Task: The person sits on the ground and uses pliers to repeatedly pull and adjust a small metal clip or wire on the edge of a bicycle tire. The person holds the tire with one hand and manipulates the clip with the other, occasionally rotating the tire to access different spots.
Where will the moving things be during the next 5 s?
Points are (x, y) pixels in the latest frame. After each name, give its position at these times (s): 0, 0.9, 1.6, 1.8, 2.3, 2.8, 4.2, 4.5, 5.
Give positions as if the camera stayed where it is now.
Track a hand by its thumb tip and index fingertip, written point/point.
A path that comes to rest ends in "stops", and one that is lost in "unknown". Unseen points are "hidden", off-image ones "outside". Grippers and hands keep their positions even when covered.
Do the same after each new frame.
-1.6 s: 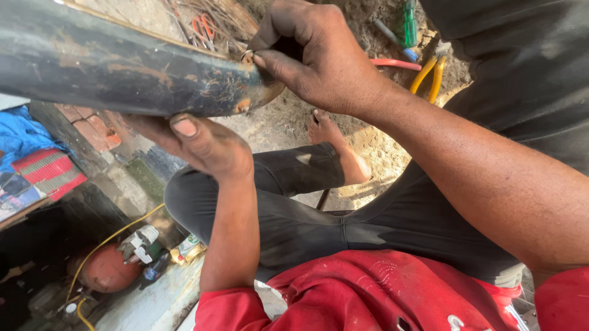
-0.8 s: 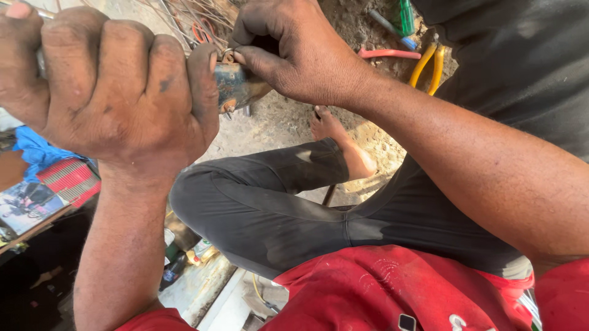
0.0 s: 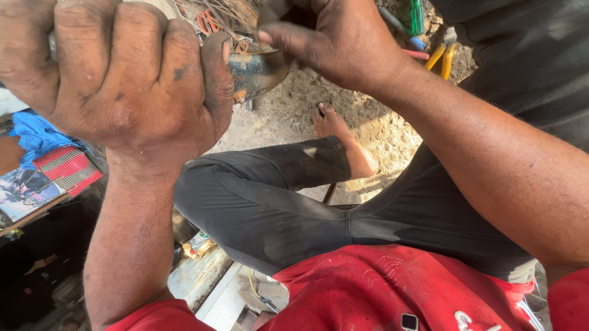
black bicycle mudguard: (250, 72) (245, 73) (261, 65) (258, 76) (213, 129) hidden (191, 84) (199, 85) (214, 82)
left hand: (186, 72)/(165, 41) (180, 63)/(164, 32) (182, 67)/(167, 51) (192, 72)/(178, 58) (192, 101)/(181, 92) (171, 109)/(141, 102) (233, 67)/(173, 92) (235, 63)/(175, 91) (248, 58)/(182, 87)
right hand: (264, 32)/(270, 20) (257, 45)/(249, 37) (275, 34)/(284, 55) (258, 34)/(276, 60) (206, 82)/(212, 90) (211, 70)/(217, 78) (246, 34)/(231, 36) (240, 55)/(229, 58) (244, 48)/(249, 48)

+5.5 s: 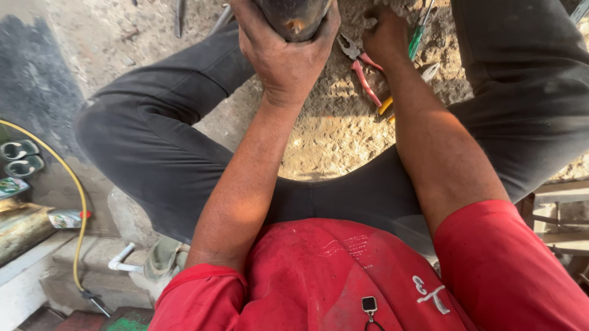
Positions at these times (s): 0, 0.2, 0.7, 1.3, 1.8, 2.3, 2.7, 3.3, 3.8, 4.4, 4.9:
black bicycle mudguard: (293, 15) (297, 12) outside outside outside outside outside outside outside outside outside
red-handled pliers: (361, 66) (357, 56) (386, 20) (432, 6) (430, 3) outside (441, 5) outside outside (423, 13) (433, 10)
left hand: (336, 8)/outside (342, 5)/outside outside outside (335, 3)/outside (339, 1)/outside outside (346, 2)/outside (347, 2)/outside (352, 1)/outside (363, 13)/outside
right hand: (367, 33)/(367, 17) (359, 73)/(379, 39) (367, 38)/(373, 40) (375, 34)/(384, 12) (378, 30)/(401, 17) (387, 17)/outside (388, 34)/outside (387, 26)/outside (406, 25)/outside (381, 25)/(390, 24) (377, 34)/(390, 25)

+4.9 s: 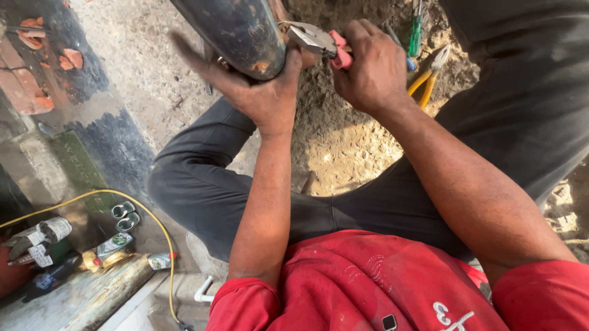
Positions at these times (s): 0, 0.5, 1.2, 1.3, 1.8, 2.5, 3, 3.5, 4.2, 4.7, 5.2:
black bicycle mudguard: (234, 33) (229, 35) (241, 39) (243, 40) (245, 39) (248, 31) (255, 38) (253, 45) (253, 49) (234, 22) (253, 16)
red-handled pliers: (331, 48) (338, 52) (321, 45) (322, 48) (355, 35) (325, 49) (321, 50) (326, 41) (347, 92) (353, 115) (353, 115)
left hand: (298, 53)/(187, 48) (292, 49)/(216, 41) (297, 50)/(219, 39) (298, 51)/(219, 39) (299, 50)/(221, 39) (300, 59)/(227, 40) (301, 60)/(227, 41) (305, 67)/(226, 40) (304, 66)/(226, 44) (311, 56)/(222, 41) (314, 57)/(231, 30)
right hand: (338, 54)/(348, 43) (340, 53)/(346, 55) (304, 70)/(304, 48) (307, 72)/(303, 49) (330, 51)/(346, 35) (320, 81)/(313, 61) (318, 81)/(309, 43) (315, 58)/(324, 36) (355, 105)/(362, 100) (363, 27)/(358, 14) outside

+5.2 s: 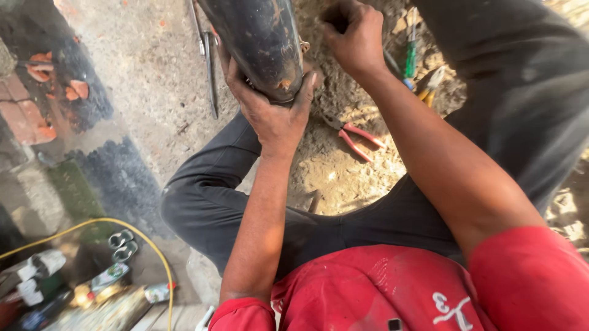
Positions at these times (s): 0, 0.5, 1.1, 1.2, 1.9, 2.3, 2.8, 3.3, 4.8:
black bicycle mudguard: (258, 44) (265, 54) (269, 58) (270, 60) (270, 61) (270, 63) (273, 64) stops
right hand: (328, 22)/(329, 16) (310, 57)/(313, 53) (307, 57)/(314, 55) (308, 55)/(314, 54) (308, 58)/(312, 57) (309, 57)/(314, 57) (307, 58)/(315, 62) (311, 57)/(313, 58) (309, 60)/(313, 55)

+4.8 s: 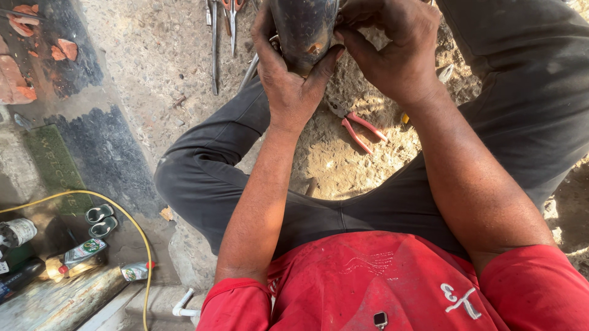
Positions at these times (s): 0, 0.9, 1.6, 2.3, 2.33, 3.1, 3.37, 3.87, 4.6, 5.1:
black bicycle mudguard: (304, 29) (300, 22) (293, 17) (294, 22) (294, 22) (298, 21) (301, 11) outside (307, 33) (309, 5)
left hand: (340, 59)/(272, 10) (343, 57)/(272, 13) (341, 52)/(277, 16) (341, 52)/(275, 20) (341, 52)/(276, 20) (344, 55)/(272, 15) (338, 55)/(280, 16) (341, 44)/(275, 4) (341, 47)/(266, 3) (349, 51)/(278, 4)
right hand: (342, 24)/(349, 17) (361, 9)/(363, 3) (350, 21)/(360, 24) (344, 21)/(351, 15) (343, 20)/(350, 12) (354, 26)/(340, 10) (350, 19)/outside (347, 36)/(354, 8) (375, 16)/(378, 26) (355, 120)/(367, 117)

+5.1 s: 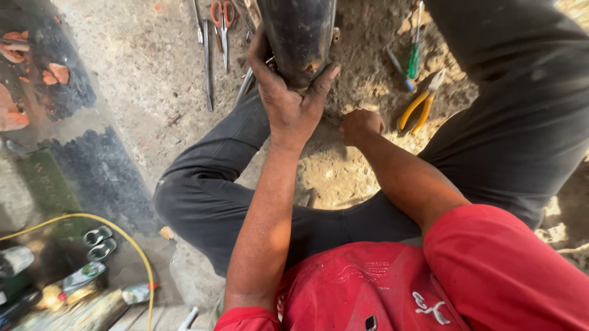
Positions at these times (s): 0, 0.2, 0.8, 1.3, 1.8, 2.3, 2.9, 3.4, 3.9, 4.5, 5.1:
black bicycle mudguard: (297, 37) (304, 39) (309, 55) (310, 62) (308, 66) (309, 66) (302, 61) (296, 60) (284, 41) (269, 20) (266, 18)
red-handled pliers: (341, 127) (350, 110) (386, 109) (387, 101) (377, 112) (376, 124) (361, 99) (373, 87) (386, 82) (362, 70) (372, 48)
left hand: (338, 76)/(267, 37) (337, 80)/(272, 37) (340, 70)/(272, 37) (339, 72)/(271, 43) (337, 72)/(257, 48) (338, 76)/(278, 48) (337, 84)/(273, 47) (333, 84)/(270, 48) (329, 81)/(264, 48) (330, 79)/(259, 45) (329, 80)/(260, 45)
right hand: (346, 133)/(358, 130) (353, 122)/(358, 123) (439, 152)/(428, 133) (456, 137)/(435, 131) (416, 151)/(410, 162) (427, 142)/(406, 167) (362, 118)/(364, 123) (363, 102)/(372, 98) (348, 99)/(348, 88) (334, 96)/(331, 77) (331, 67)/(332, 38)

